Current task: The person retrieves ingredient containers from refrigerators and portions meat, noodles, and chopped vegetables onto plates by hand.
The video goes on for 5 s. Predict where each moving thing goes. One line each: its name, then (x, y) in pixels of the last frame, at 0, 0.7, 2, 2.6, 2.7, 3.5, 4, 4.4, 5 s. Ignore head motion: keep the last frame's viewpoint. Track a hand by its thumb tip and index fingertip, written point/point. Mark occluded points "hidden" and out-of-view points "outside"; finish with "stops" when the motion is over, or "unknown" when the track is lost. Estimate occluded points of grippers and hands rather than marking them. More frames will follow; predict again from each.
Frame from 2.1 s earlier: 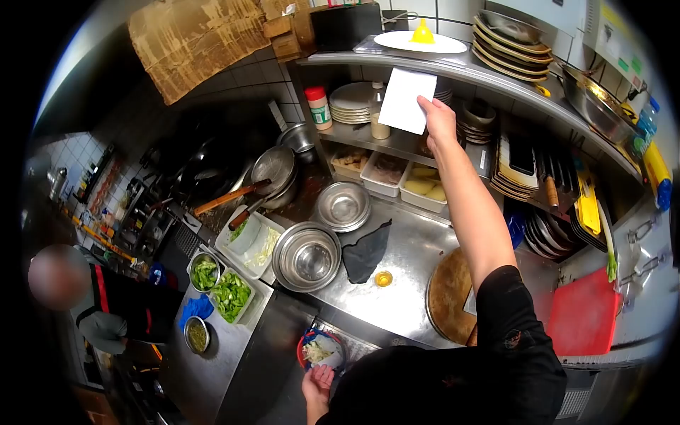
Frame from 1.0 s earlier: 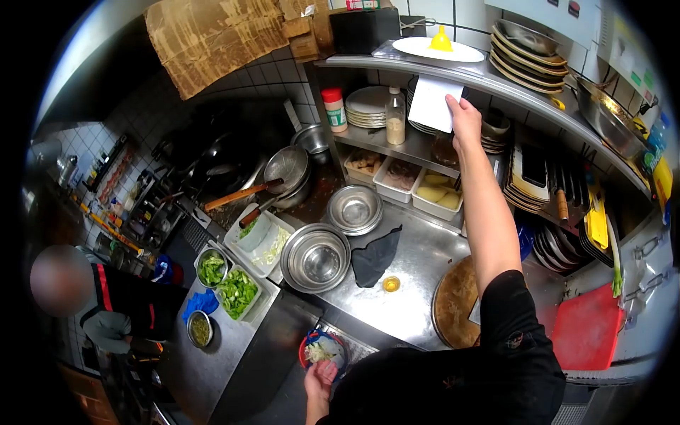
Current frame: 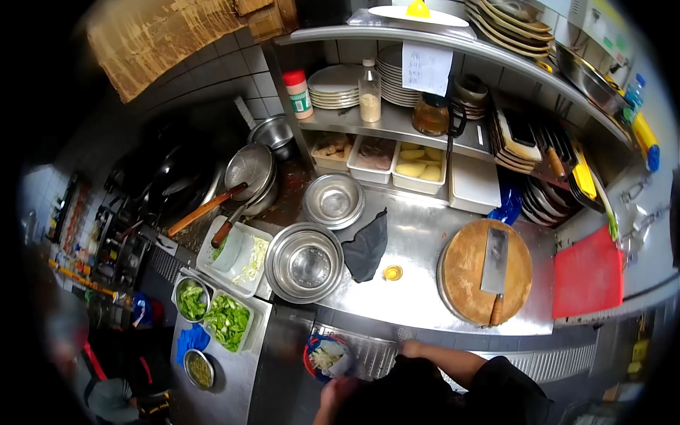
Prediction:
steel refrigerator door: hidden (415, 325) (467, 358) (467, 357) (467, 356) (467, 354) (463, 353) (433, 358) (410, 339)
small steel bowl of sliced meat: hidden hidden hidden (430, 302) (426, 300) (420, 320) (389, 364) (341, 385) (237, 396)
left hand: (337, 378)/(346, 377) (317, 414)/(324, 415) (415, 308)/(413, 303) (419, 318)/(416, 319) (413, 300)/(413, 300) (407, 326)/(408, 324) (373, 374)/(374, 371) (327, 402)/(330, 398) (242, 414)/(242, 411)
right hand: (398, 353)/(397, 349) (428, 327)/(408, 320) (480, 376)/(492, 368) (479, 374)/(494, 367) (478, 378)/(490, 369) (480, 376)/(493, 368) (470, 379)/(482, 376) (421, 372)/(430, 377) (390, 330)/(394, 317)

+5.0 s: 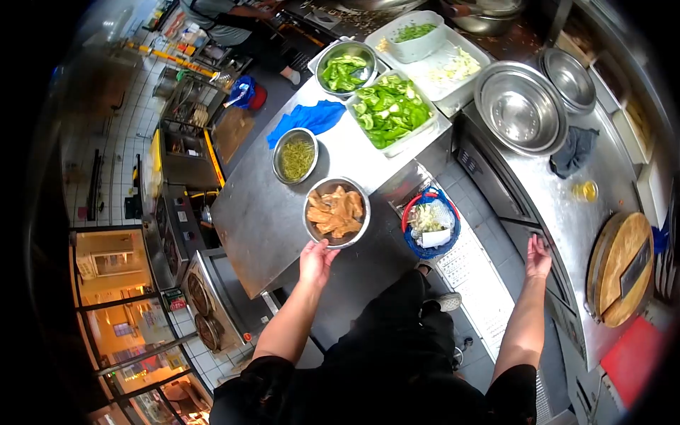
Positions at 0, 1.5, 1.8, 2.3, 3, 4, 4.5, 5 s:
steel refrigerator door: (547, 271) hidden hidden hidden (536, 263) stops
small steel bowl of sliced meat: (336, 212) hidden (336, 165) stops
large metal bowl of dark sauce: hidden hidden hidden hidden (402, 206) (269, 230) stops
left hand: (325, 239)/(327, 236) (496, 243)/(501, 245) (532, 256)/(533, 257) (589, 254)/(587, 250) (356, 280)/(359, 272) (306, 277)/(310, 270) (444, 254)/(444, 265) (516, 224)/(503, 211)

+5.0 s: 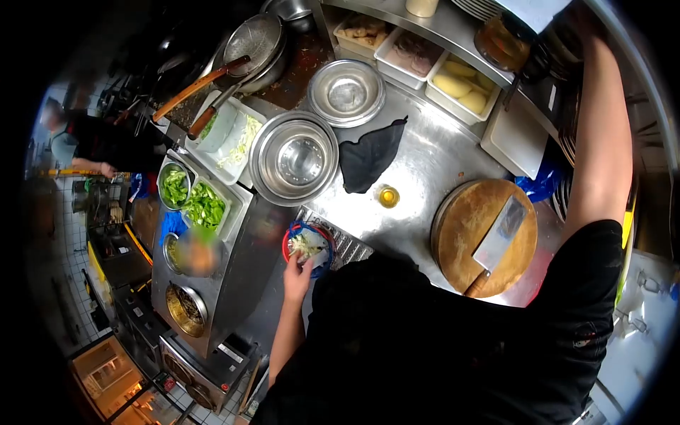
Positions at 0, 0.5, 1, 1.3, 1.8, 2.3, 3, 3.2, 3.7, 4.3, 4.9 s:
white plate with blue rim: hidden (593, 132) (494, 266) (429, 243) (401, 208) stops
small glass of yellow liquid: (388, 197) (389, 192) (416, 159) (429, 141) (423, 142) stops
left hand: (310, 260)/(301, 251) (393, 212)/(403, 183) (416, 171)/(428, 144) (434, 156)/(435, 121) (308, 237)/(294, 227) (310, 213)/(333, 211) (308, 250)/(315, 246) (295, 315)/(299, 316) (302, 357)/(307, 359) (292, 286)/(300, 284) (322, 214)/(343, 210)
right hand: outside (619, 180)/(617, 177) (516, 292)/(518, 291) (452, 269)/(457, 269) (402, 251)/(405, 250) (359, 282)/(360, 274) (367, 283)/(365, 262) (365, 289)/(367, 268) (369, 290)/(372, 270) (367, 289)/(373, 269) (370, 308)/(369, 297)

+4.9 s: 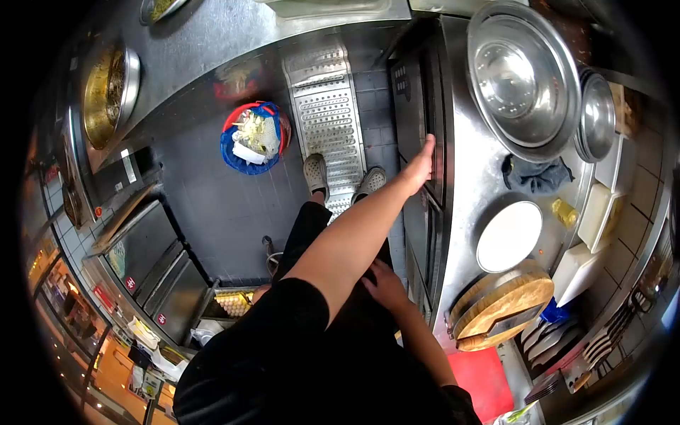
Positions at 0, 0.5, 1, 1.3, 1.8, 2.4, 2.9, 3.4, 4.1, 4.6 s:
white plate with blue rim: (509, 236) (509, 236) (509, 236) (509, 236) (509, 236) (509, 236) (509, 236) (509, 236) (544, 259) (577, 306)
steel refrigerator door: (423, 133) (373, 74) (370, 73) (374, 71) (373, 65) (388, 92) hidden hidden hidden hidden
white plastic tub of noodles: hidden hidden (435, 116) (437, 120) (361, 168) (441, 251) (519, 333) (528, 349) stops
handful of noodles: hidden hidden hidden hidden hidden hidden hidden hidden (551, 324) (554, 363)
left hand: (430, 136)/(446, 155) (330, 102)/(314, 68) (316, 91)/(312, 52) (320, 85)/(311, 52) (319, 83)/(309, 53) (361, 177)/(356, 141) (441, 252)/(442, 215) (482, 244)/(476, 227) (521, 286)/(530, 275) (563, 333)/(574, 319)
right hand: (364, 278)/(370, 262) (394, 162)/(386, 165) (436, 116)/(430, 109) (418, 130)/(416, 124) (369, 210)/(367, 210) (447, 342)/(444, 335) (494, 378)/(492, 376) (533, 373)/(541, 371) (543, 326)/(557, 318) (557, 364)/(567, 351)

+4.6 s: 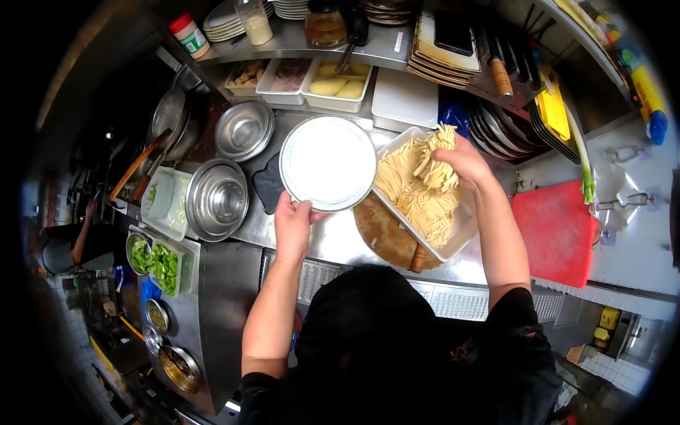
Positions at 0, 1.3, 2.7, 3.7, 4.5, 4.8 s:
white plate with blue rim: (327, 164) (355, 172) (313, 215) (297, 250) (309, 239) (297, 244)
handful of noodles: (438, 157) (357, 174) (303, 216) (285, 262) (310, 240) (298, 247)
left hand: (310, 202)/(307, 185) (331, 204)/(333, 187) (300, 250)/(298, 228) (282, 282)/(282, 266) (292, 271)/(292, 254) (283, 275)/(283, 257)
right hand: (434, 154)/(427, 134) (422, 182)/(425, 167) (322, 221)/(297, 203) (281, 276)/(264, 261) (434, 197)/(438, 189) (434, 189)/(437, 181)

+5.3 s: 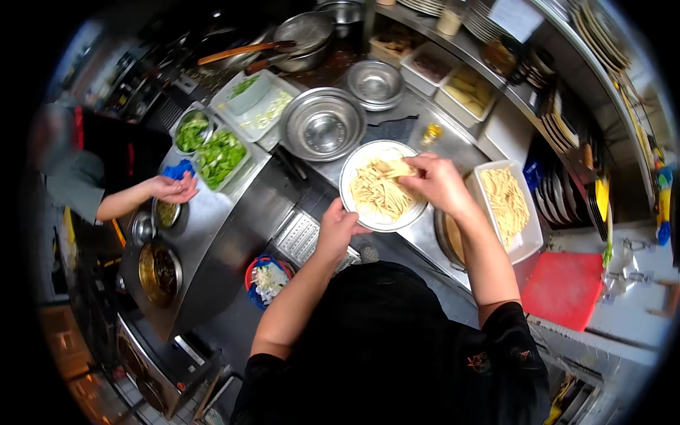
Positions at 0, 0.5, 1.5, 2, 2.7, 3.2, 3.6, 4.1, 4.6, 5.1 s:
white plate with blue rim: (385, 185) (248, 197) (140, 82) hidden hidden hidden hidden hidden hidden hidden
steel refrigerator door: hidden (311, 207) (327, 200) (331, 198) (277, 189) (279, 190) (282, 191) (313, 208) (328, 210) (328, 210)
white plastic tub of noodles: (507, 209) (507, 209) (504, 210) (444, 233) (334, 259) (344, 180) hidden hidden hidden hidden
handful of noodles: (379, 190) (247, 199) (140, 83) hidden hidden hidden hidden hidden hidden hidden
small pinch of noodles: (397, 170) (247, 189) hidden hidden hidden hidden hidden hidden hidden hidden
left hand: (359, 213)/(360, 197) (238, 235)/(235, 219) (289, 212)/(295, 213) (330, 190)/(345, 198) (264, 212)/(260, 217) (265, 210)/(256, 211) (271, 213)/(264, 218) (324, 256)/(315, 252) (328, 338)/(332, 342) (313, 323)/(321, 327)
right hand: (406, 181)/(407, 164) (399, 157)/(403, 156) (520, 253)/(519, 252) (483, 269)/(483, 261) (373, 271)/(373, 268) (340, 194)/(335, 194) (330, 224)/(329, 224) (371, 277)/(374, 272) (371, 254)/(374, 251) (372, 254)/(366, 253)

